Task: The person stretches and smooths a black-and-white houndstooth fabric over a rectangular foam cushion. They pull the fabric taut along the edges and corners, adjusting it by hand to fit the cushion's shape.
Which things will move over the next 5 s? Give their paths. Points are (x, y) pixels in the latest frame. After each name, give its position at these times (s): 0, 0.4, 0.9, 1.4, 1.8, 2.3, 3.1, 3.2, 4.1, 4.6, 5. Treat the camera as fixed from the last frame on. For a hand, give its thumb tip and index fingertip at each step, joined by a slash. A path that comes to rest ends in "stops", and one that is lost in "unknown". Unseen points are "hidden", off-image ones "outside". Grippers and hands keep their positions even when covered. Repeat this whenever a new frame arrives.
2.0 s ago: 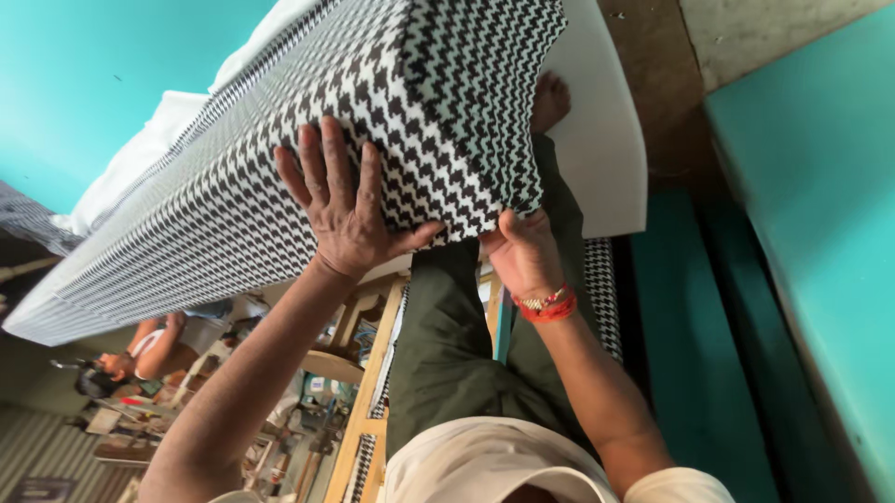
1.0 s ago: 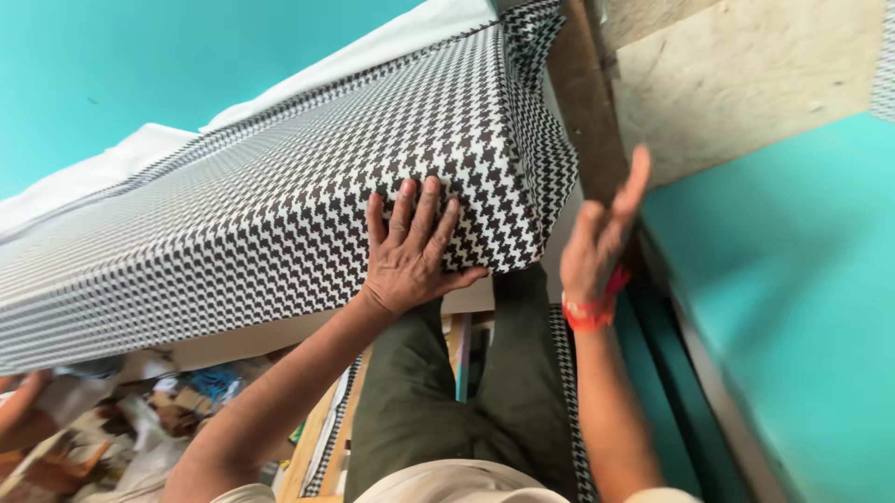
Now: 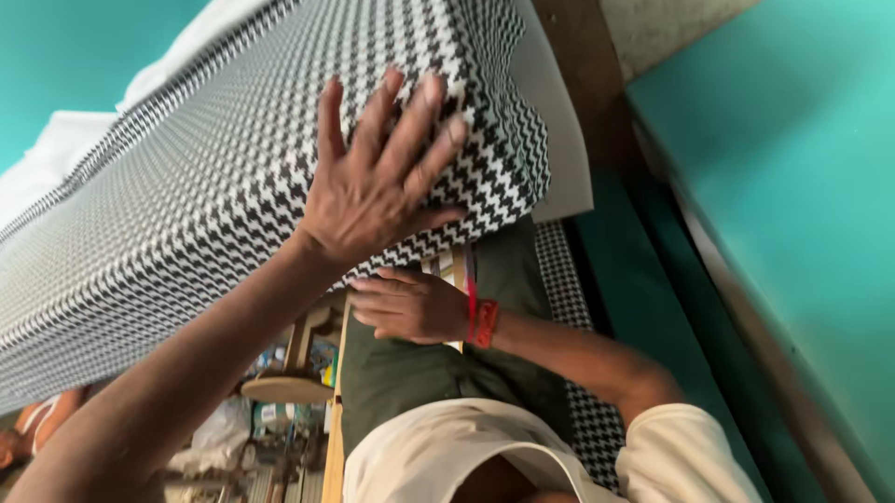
black-and-white houndstooth fabric cover with white edging: (273, 168) (297, 194) (299, 183) (288, 196) (285, 183) (260, 231) (256, 231) (256, 237) (260, 230) (370, 156) (383, 152)
left hand: (462, 222)/(461, 121) (437, 247)/(474, 229) (445, 256)/(467, 226) (427, 241)/(459, 220) (420, 235)/(447, 216) unknown
right hand: (388, 327)/(370, 306) (517, 224)/(488, 188) (460, 214)/(439, 191) (395, 200)/(430, 183) (379, 191)/(416, 174) (410, 177)/(398, 159) (322, 193)/(317, 187) (322, 193)/(314, 187) (336, 198)/(332, 183) (470, 166)/(457, 176) (467, 190)/(471, 168)

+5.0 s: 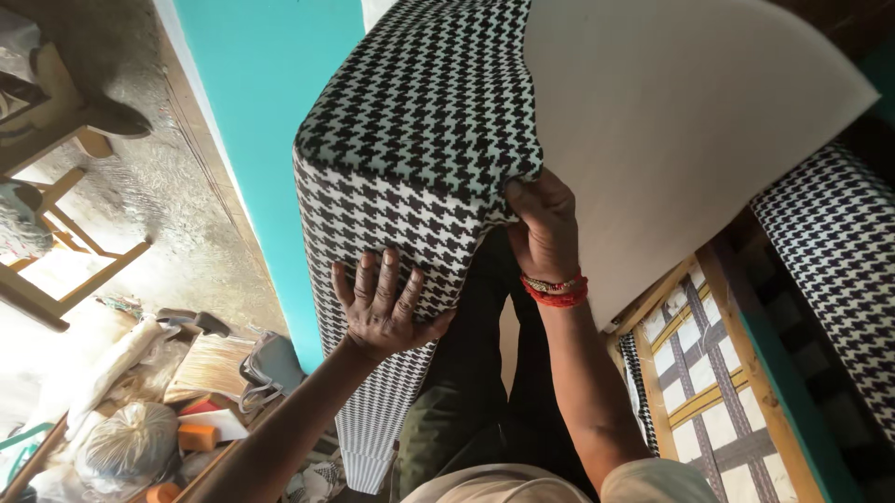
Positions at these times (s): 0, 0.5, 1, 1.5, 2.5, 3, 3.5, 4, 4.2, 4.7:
black-and-white houndstooth fabric cover with white edging: (408, 203) (411, 205) (412, 210) (414, 213) (411, 216) (411, 216) (410, 208) (400, 289) (400, 294) (397, 326)
left hand: (452, 310)/(419, 267) (449, 314)/(416, 271) (453, 316)/(421, 273) (453, 316)/(421, 275) (454, 316)/(423, 273) (455, 315)/(425, 272) (471, 304)/(436, 247) (486, 230)/(472, 142) (475, 262)/(439, 192) (454, 313)/(422, 263)
right hand: (514, 189)/(505, 165) (513, 202)/(498, 158) (505, 198)/(499, 191) (525, 176)/(506, 173) (493, 218)/(500, 207) (477, 245)/(482, 229) (480, 232)/(468, 226) (477, 228)/(466, 222) (474, 256)/(468, 246) (452, 314)/(453, 305)

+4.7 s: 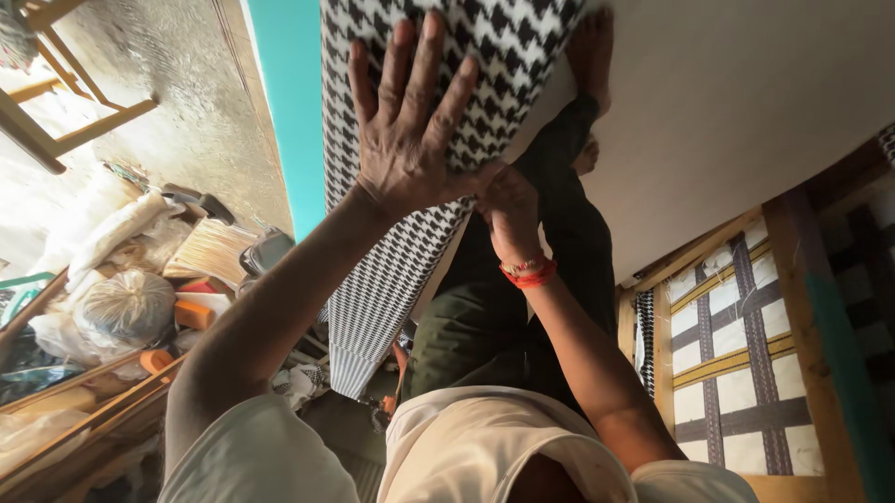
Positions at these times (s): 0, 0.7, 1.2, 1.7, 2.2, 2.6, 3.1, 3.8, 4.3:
black-and-white houndstooth fabric cover with white edging: (413, 182) (393, 255) (398, 251) (399, 263) (385, 286) (382, 298) (380, 300) (387, 294) (387, 318)
left hand: (488, 173)/(465, 73) (460, 205)/(444, 145) (462, 192)/(447, 143) unknown
right hand: (479, 192)/(483, 180) (452, 235)/(461, 230) (459, 223)/(464, 224) (462, 214)/(467, 219) (443, 258)/(445, 248) (444, 254)/(445, 246) (435, 280)/(438, 272) (438, 288)/(440, 283) (430, 312)/(432, 299)

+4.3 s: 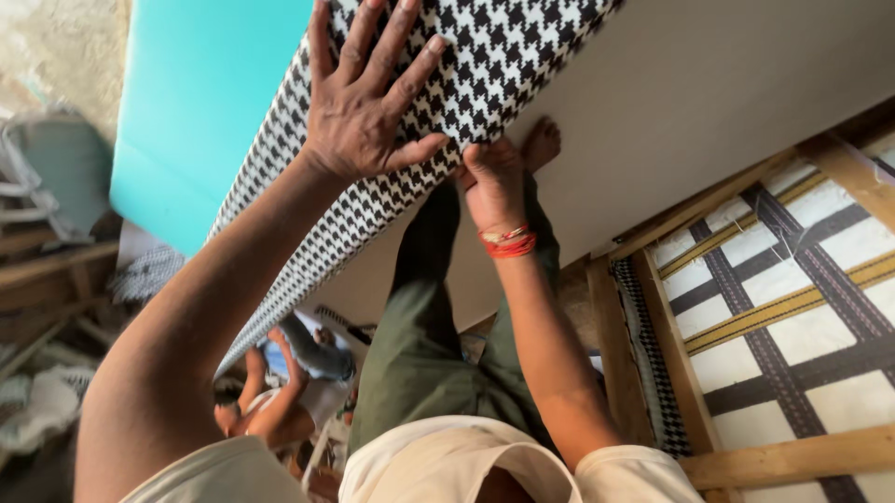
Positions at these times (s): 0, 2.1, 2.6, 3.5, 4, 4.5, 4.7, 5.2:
black-and-white houndstooth fabric cover with white edging: (392, 140) (279, 262) (264, 260) (265, 255) (266, 267) (270, 260) (273, 249) (277, 262)
left hand: (446, 137)/(440, 39) (345, 263)/(307, 204) (329, 275)/(315, 225) (335, 282)/(331, 264) (276, 199)/(278, 155) (316, 235)/(296, 180) (357, 261)/(353, 233) (301, 284)/(270, 245)
right hand: (479, 149)/(476, 133) (377, 214)/(383, 219) (362, 244)/(367, 240) (385, 248)/(385, 235) (398, 237)/(398, 232) (403, 232)/(404, 219) (386, 236)/(392, 213) (440, 219)/(432, 198)

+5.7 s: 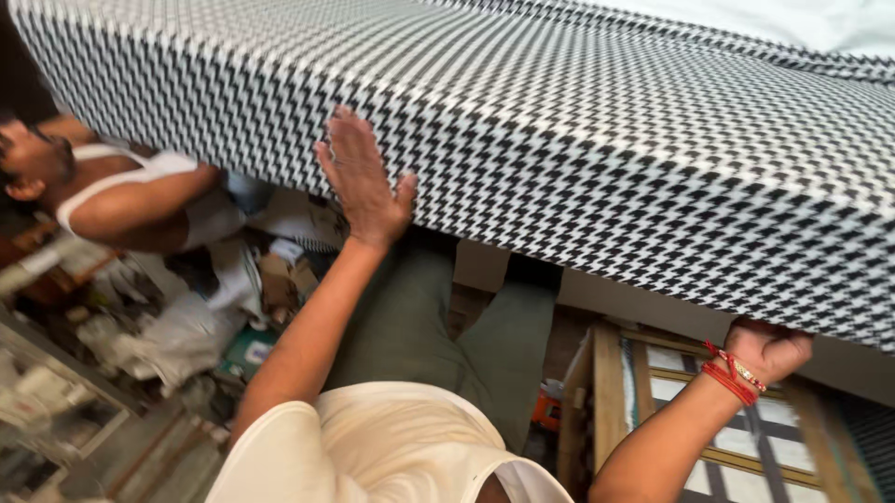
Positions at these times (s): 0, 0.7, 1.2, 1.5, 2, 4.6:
black-and-white houndstooth fabric cover with white edging: (475, 140) (528, 161) (540, 158) (515, 157) (450, 115) (762, 212)
left hand: (410, 171)/(360, 125) (311, 175)/(276, 176) (310, 177)/(280, 178) (314, 179)/(284, 181) (322, 196)/(285, 198) (838, 53)/outside
right hand: (808, 308)/(811, 283) (620, 196)/(723, 136) (388, 210)/(395, 120) (410, 204)/(386, 128) (502, 146)/(501, 90) (822, 148)/(815, 124)

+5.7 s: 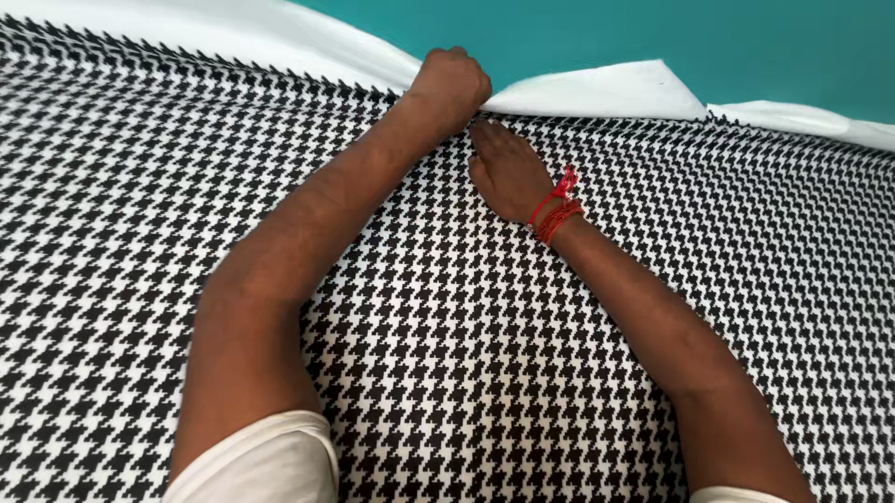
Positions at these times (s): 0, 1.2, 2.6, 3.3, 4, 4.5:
black-and-white houndstooth fabric cover with white edging: (447, 286) (442, 298) (439, 305) (439, 308) (443, 312) (452, 313)
left hand: (462, 103)/(464, 94) (456, 105)/(468, 97) (464, 131)/(467, 116) (468, 141)/(468, 125) (508, 102)/(503, 113) (480, 68)/(488, 60)
right hand: (476, 160)/(476, 127) (476, 152)/(476, 124) (469, 148)/(479, 142) (472, 153)/(480, 159) (470, 154)/(478, 156) (470, 151)/(473, 146)

